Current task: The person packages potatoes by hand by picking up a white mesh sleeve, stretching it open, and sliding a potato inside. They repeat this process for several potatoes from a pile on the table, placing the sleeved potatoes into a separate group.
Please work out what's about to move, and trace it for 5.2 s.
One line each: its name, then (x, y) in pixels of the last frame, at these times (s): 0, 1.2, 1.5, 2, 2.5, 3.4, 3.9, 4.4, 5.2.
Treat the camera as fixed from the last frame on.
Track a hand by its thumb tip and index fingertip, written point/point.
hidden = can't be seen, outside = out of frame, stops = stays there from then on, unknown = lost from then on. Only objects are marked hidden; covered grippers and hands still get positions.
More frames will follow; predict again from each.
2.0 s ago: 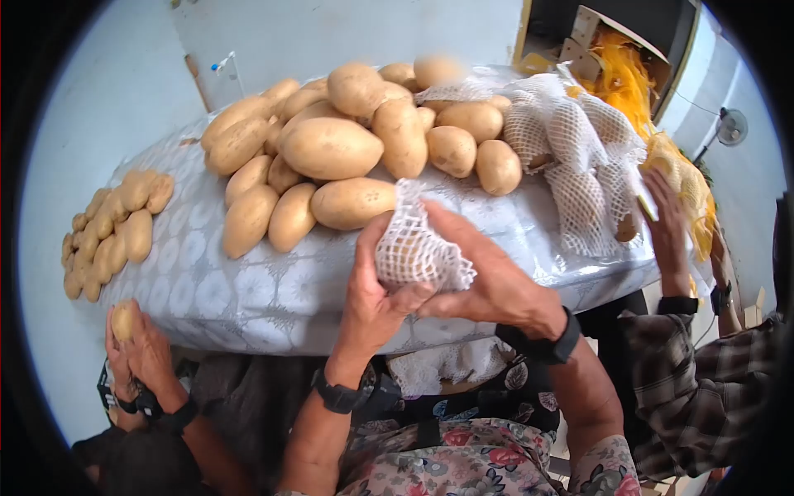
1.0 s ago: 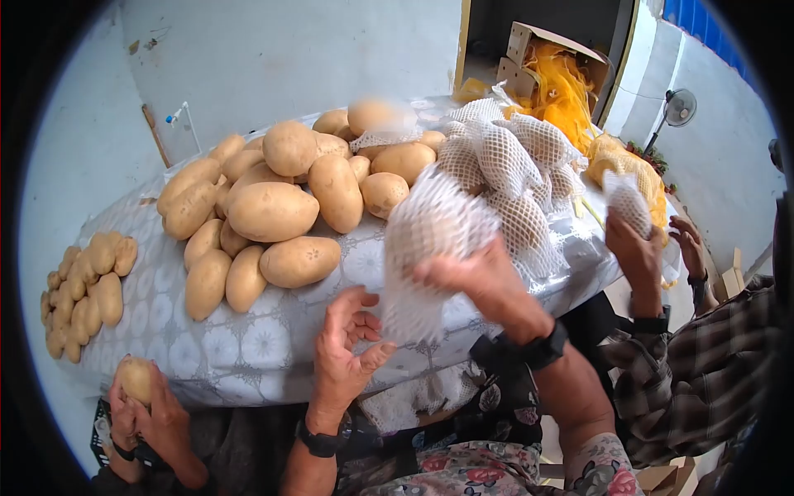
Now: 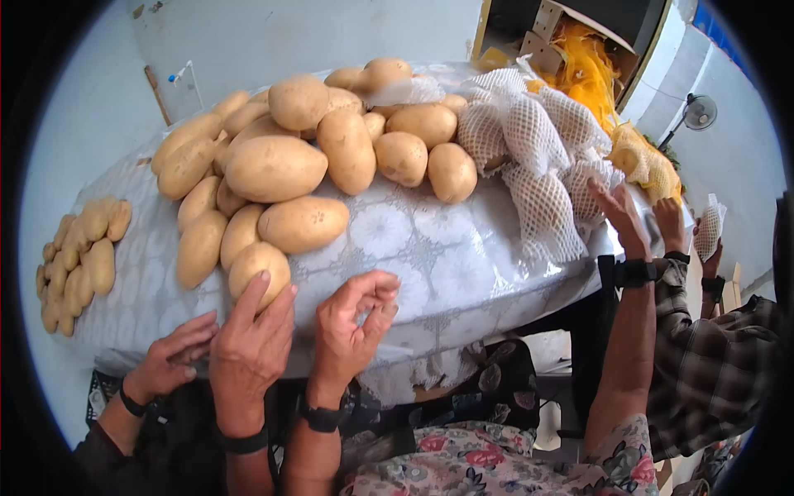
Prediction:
white foam mesh sleeve: hidden (471, 366) (470, 376) (429, 329) (430, 318) (386, 313) (344, 279) (350, 273) (367, 269)
small oval potato: (452, 172) (452, 172) (452, 172) (452, 172) (452, 172) (452, 172) (455, 162) (455, 214) (453, 283)
left hand: (393, 300)/(389, 281) (410, 332)/(406, 307) (461, 386)/(452, 348) (409, 345)/(402, 318) (399, 339)/(401, 316) (399, 337)/(377, 299) (344, 300)/(336, 279) (353, 285)/(342, 274) (377, 304)/(365, 295)
right hand: (593, 183)/(595, 171) (476, 361)/(471, 348) (489, 359)/(484, 341) (440, 379)/(448, 311) (439, 364)/(435, 315) (413, 354)/(404, 316) (434, 183)/(443, 151) (462, 245)/(453, 193) (450, 330)/(452, 264)

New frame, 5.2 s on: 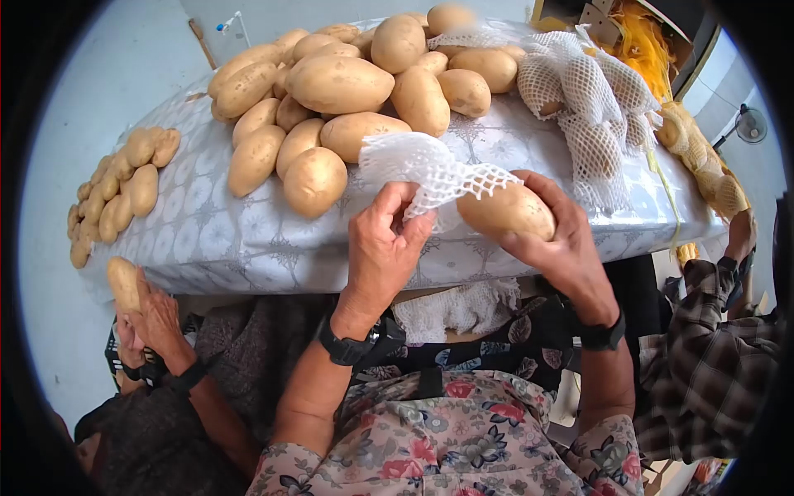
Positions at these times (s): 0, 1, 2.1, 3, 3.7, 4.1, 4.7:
white foam mesh sleeve: (428, 171) (440, 176) (451, 182) (436, 205) (635, 156) (555, 154) (567, 139)
small oval potato: (506, 211) (468, 201) (459, 201) (448, 217) (635, 170) (564, 166) (575, 148)
left hand: (435, 207)/(423, 198) (440, 226)/(451, 175) (475, 250)/(430, 164) (466, 253)/(438, 195) (492, 247)/(485, 216) (482, 247)/(478, 219) (482, 247)/(482, 222)
right hand: (505, 238)/(510, 182) (445, 221)/(483, 153) (451, 258)/(477, 159) (447, 264)/(466, 182) (655, 168)/(649, 140) (556, 183)/(582, 135) (565, 167)/(573, 121)

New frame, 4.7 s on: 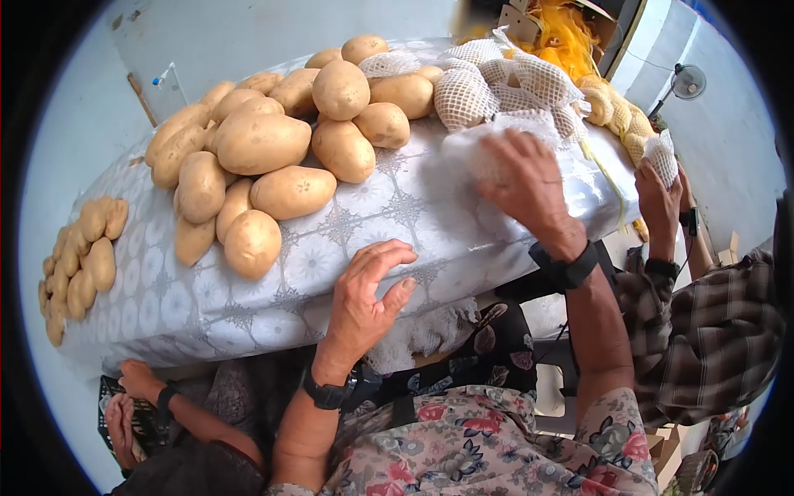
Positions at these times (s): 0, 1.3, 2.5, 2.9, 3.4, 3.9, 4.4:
white foam mesh sleeve: hidden hidden (457, 285) (381, 275) (421, 260) (394, 273) (378, 258)
left hand: (415, 281)/(410, 257) (422, 281)/(415, 260) (377, 286)/(380, 267) (337, 268)/(338, 251) (307, 276)/(303, 245) (308, 266)/(308, 257) (406, 299)/(368, 256)
right hand: (490, 182)/(490, 136) (491, 303)/(489, 296) (519, 242)/(507, 220) (448, 315)/(424, 249) (465, 234)/(467, 220) (464, 224)/(452, 227) (386, 253)/(373, 232)

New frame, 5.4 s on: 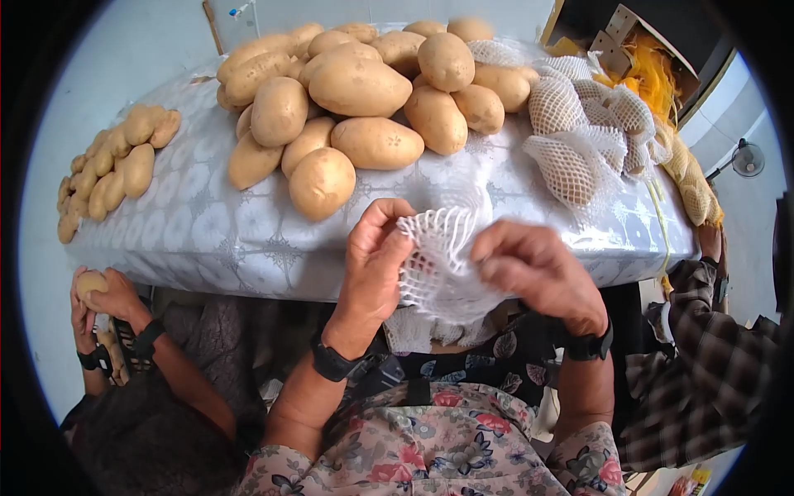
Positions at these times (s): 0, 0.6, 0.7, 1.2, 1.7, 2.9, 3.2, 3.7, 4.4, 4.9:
white foam mesh sleeve: (447, 254) (438, 235) (439, 235) (442, 238) (438, 241) (443, 217) (503, 230) (449, 219) (479, 237) (662, 197)
plump oblong potato: (447, 62) (447, 62) (441, 56) (436, 63) (489, 49) (499, 281) (515, 242) (460, 232) (477, 236) (663, 194)
left hand: (413, 222)/(409, 210) (405, 212)/(401, 212) (405, 216)/(401, 215) (410, 219)/(406, 217) (401, 224)/(401, 215) (468, 276)/(450, 261) (491, 313)/(484, 293) (448, 273)/(463, 236) (471, 297)/(445, 216) (436, 261)/(437, 230)
right hand: (484, 266)/(477, 259) (443, 72)/(470, 30) (422, 83)/(445, 36) (457, 78)/(468, 42) (499, 61)/(505, 53) (504, 317)/(518, 252) (522, 281)/(533, 232) (517, 243)/(514, 231) (498, 298)/(510, 227) (672, 222)/(659, 197)

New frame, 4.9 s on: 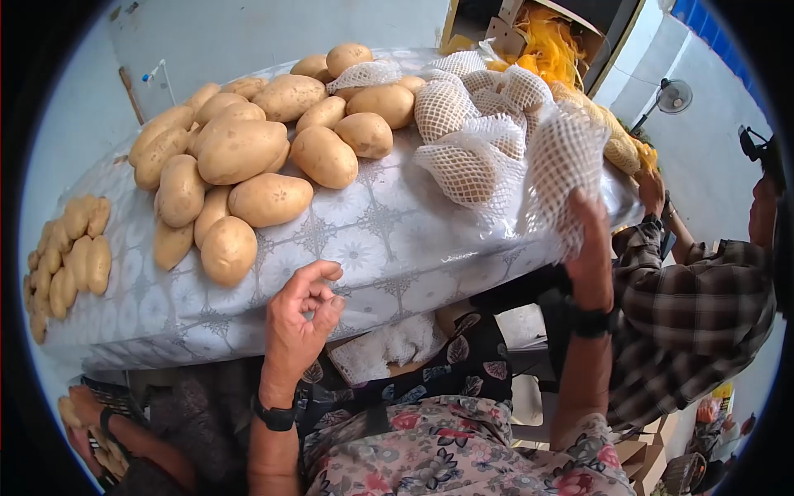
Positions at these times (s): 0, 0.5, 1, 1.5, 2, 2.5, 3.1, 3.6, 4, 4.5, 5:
white foam mesh sleeve: (564, 167) (545, 164) stops
plump oblong potato: (566, 164) (548, 164) stops
white foam mesh sleeve: hidden hidden (409, 337) (403, 342) (426, 337) (397, 340) (420, 343) (383, 351) (385, 359) (236, 326) (248, 319)
left hand: (340, 299)/(333, 270) (334, 289)/(330, 269) (337, 314)/(336, 298) (367, 336)/(367, 321) (389, 352)/(391, 326) (365, 325)/(366, 323) (347, 332)/(343, 317) (356, 336)/(355, 321) (362, 356)/(352, 351) (204, 283)/(201, 268) (233, 280)/(218, 277)
right hand: (580, 190)/(564, 167) (557, 167)/(578, 160) (434, 348)/(430, 338) (415, 327)/(414, 310) (447, 323)/(445, 319) (446, 339)/(445, 291) (454, 311)/(444, 297) (403, 343)/(403, 312) (414, 345)/(389, 309) (276, 201)/(287, 146) (229, 168)/(257, 119)

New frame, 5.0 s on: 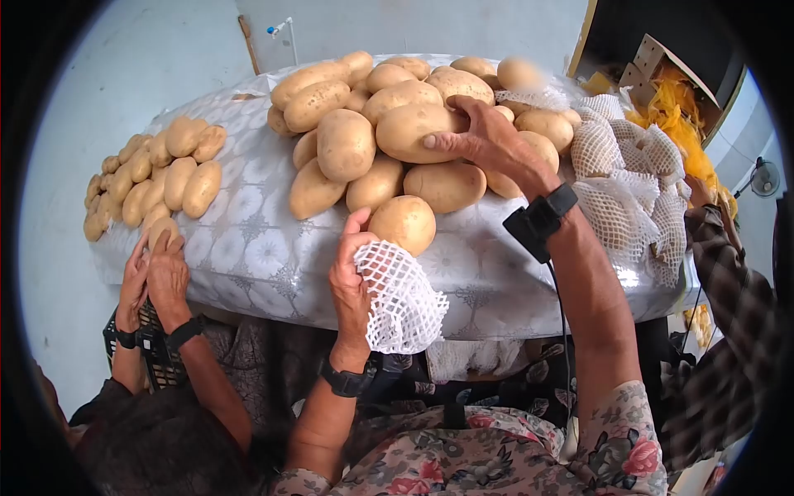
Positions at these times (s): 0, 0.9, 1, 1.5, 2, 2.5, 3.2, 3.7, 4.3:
white foam mesh sleeve: (399, 298) (445, 291) (466, 293) (452, 296) (473, 335) (481, 360) (494, 344) (523, 320) (506, 345)
large oval potato: (422, 131) (487, 135) (501, 135) (569, 314) (503, 380) (493, 413) (511, 356) (525, 319) (512, 340)
round potato: (403, 224) (452, 224) (468, 225) stops
left hand: (398, 255)/(379, 247) (440, 247)/(433, 228) (454, 248)/(452, 228) (428, 259)/(416, 250) (466, 338)/(463, 327) (484, 354)/(472, 347) (449, 374)/(465, 367) (492, 388)/(502, 382) (496, 381)/(480, 309)
right hand: (425, 145)/(447, 105) (486, 163)/(510, 110) (501, 162)/(525, 114) (608, 353)/(561, 270) (526, 414)/(518, 325) (528, 436)/(494, 351) (508, 387)/(531, 325) (537, 345)/(558, 292) (527, 361)/(535, 300)

